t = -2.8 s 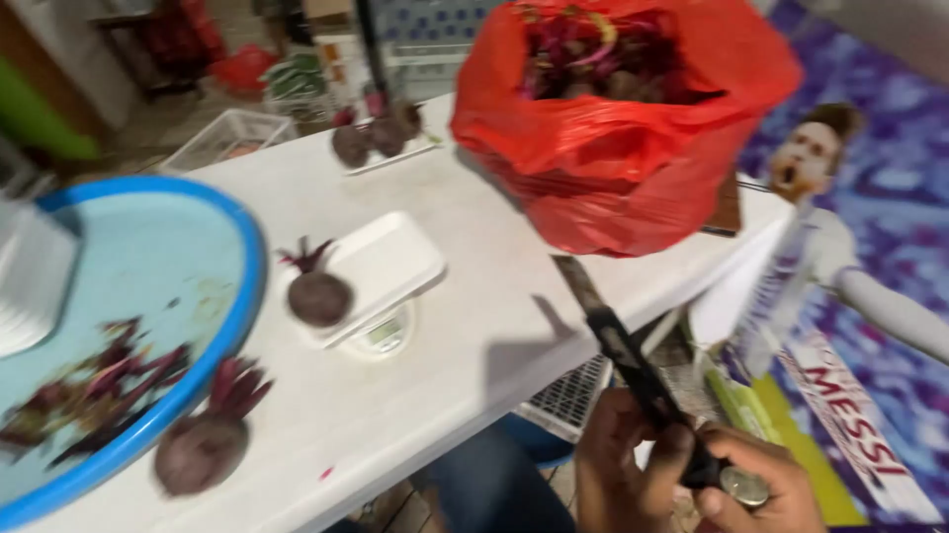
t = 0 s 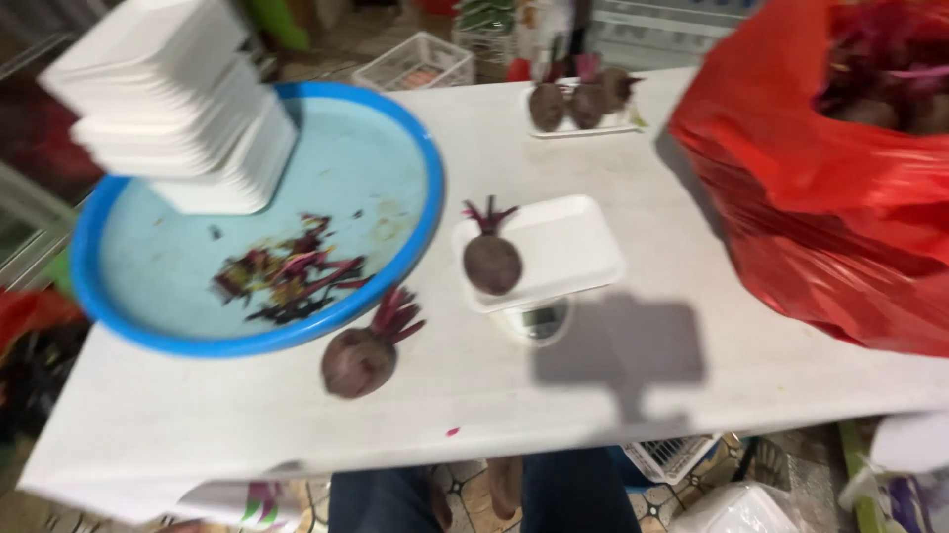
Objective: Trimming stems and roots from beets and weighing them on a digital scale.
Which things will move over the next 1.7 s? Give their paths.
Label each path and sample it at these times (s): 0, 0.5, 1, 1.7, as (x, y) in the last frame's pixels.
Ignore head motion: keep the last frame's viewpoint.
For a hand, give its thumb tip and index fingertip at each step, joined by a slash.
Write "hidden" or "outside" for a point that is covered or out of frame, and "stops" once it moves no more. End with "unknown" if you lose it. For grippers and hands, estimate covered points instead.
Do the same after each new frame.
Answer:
large kitchen knife with pale green handle: hidden hidden (144, 425) (278, 289)
large beet with short trimmed stems: (360, 360) (360, 360) (360, 360) (547, 228)

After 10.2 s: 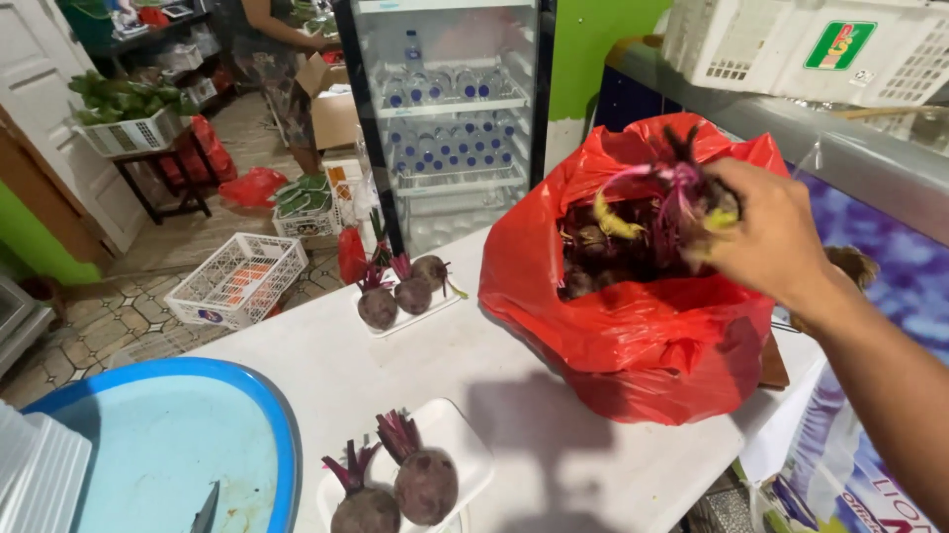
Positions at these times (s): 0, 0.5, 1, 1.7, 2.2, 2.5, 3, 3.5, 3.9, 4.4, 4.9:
large kitchen knife with pale green handle: (206, 511) (206, 511) (206, 511) outside outside outside outside outside outside outside outside
beet with long pink stems and yellow leaves: (706, 204) (404, 431) outside (238, 476) outside outside outside outside outside outside outside
right hand: (692, 250)/(700, 204) (390, 439)/(412, 368) outside (217, 513)/(237, 433) outside outside outside outside outside outside outside

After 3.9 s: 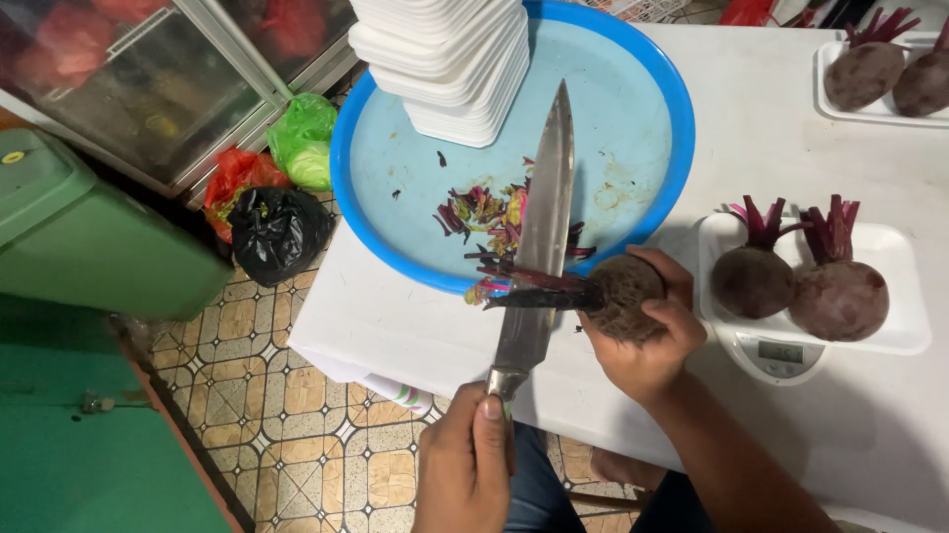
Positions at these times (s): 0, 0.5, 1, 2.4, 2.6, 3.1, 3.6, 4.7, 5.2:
large kitchen knife with pale green handle: (534, 281) (418, 264) (609, 274) (612, 280) (630, 276) (694, 232) (693, 198) (667, 162) (636, 175)
beet with long pink stems and yellow leaves: (623, 296) (622, 290) (625, 301) (625, 310) (624, 314) (613, 309) (608, 299) (611, 283) (636, 268)
left hand: (490, 403)/(517, 406) (432, 387)/(461, 396) (559, 388)/(540, 354) (550, 379)/(532, 363) (552, 384)/(540, 357) (547, 323)/(567, 263) (541, 300)/(552, 275) (551, 297)/(562, 294) (538, 315)/(557, 282)
right hand: (577, 298)/(651, 306) (576, 313)/(648, 274) (575, 302)/(645, 275) (575, 312)/(628, 286) (577, 320)/(633, 278) (574, 315)/(622, 275) (564, 307)/(617, 286) (573, 287)/(621, 272) (593, 284)/(655, 260)

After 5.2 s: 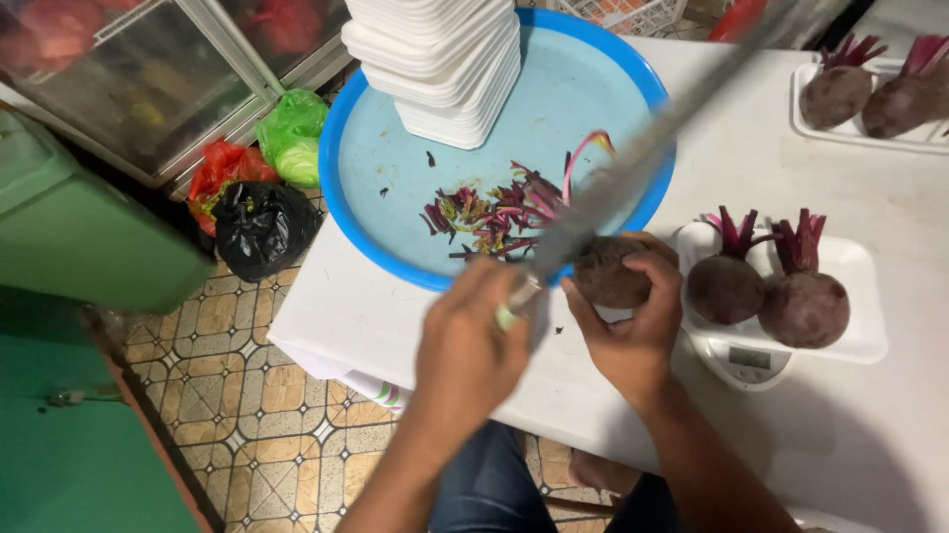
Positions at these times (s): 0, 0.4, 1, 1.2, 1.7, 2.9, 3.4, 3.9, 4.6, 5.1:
large kitchen knife with pale green handle: (615, 181) (516, 129) (639, 209) (607, 183) (608, 165) (596, 258) (546, 337) (510, 394) (502, 414) (469, 427)
beet with long pink stems and yellow leaves: (611, 271) (620, 268) (603, 283) (613, 277) (598, 281) (610, 297) (615, 291) (623, 283) (611, 275) (609, 278)
left hand: (514, 313)/(534, 280) (500, 250)/(478, 200) (540, 325)/(523, 329) (564, 317)/(557, 291) (546, 283)/(551, 281) (533, 443)/(537, 411) unknown
right hand: (570, 285)/(629, 263) (596, 281)/(639, 255) (621, 288)/(602, 265) (597, 290)/(609, 256) (568, 298)/(616, 247) (650, 273)/(568, 280) (671, 271)/(630, 268) (666, 272)/(614, 263) (651, 277)/(606, 248) (648, 286)/(617, 245)

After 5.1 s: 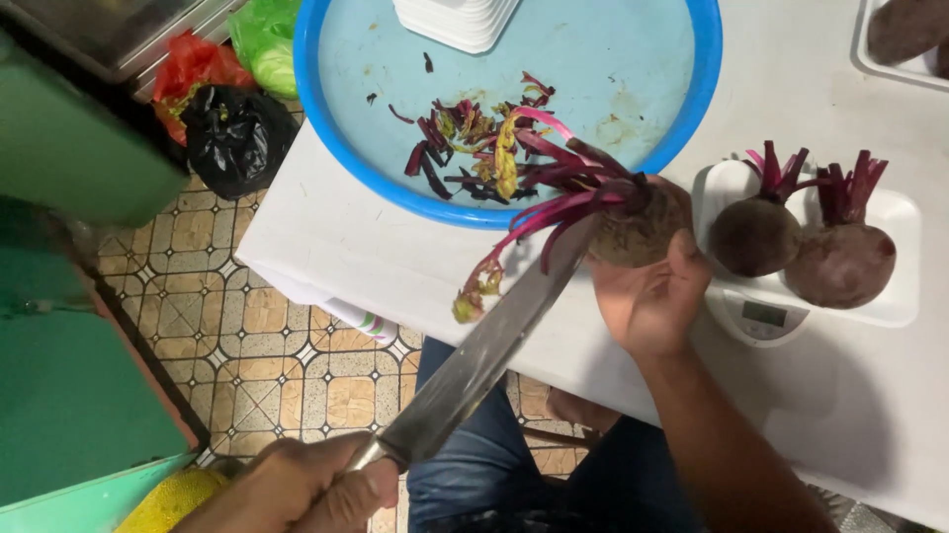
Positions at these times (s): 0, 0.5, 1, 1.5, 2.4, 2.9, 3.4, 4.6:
large kitchen knife with pale green handle: (460, 378) (373, 368) (426, 201) (604, 47) (644, 42) (562, 20) (396, 57) (555, 143)
beet with long pink stems and yellow leaves: (635, 224) (616, 227) (627, 211) (608, 235) (610, 250) (617, 259) (615, 230) (595, 257)
left hand: (399, 458)/(386, 505) (372, 426)/(334, 446) (445, 303)/(431, 326) (601, 205)/(585, 196) (623, 195)/(591, 218) (562, 148)/(546, 147) (413, 156)/(416, 197) (501, 278)/(492, 342)
right hand: (680, 236)/(649, 185) (652, 236)/(634, 188) (683, 185)/(600, 188) (668, 219)/(621, 214) (647, 203)/(577, 207) (644, 221)/(580, 225) (608, 265)/(635, 190) (547, 305)/(635, 254)

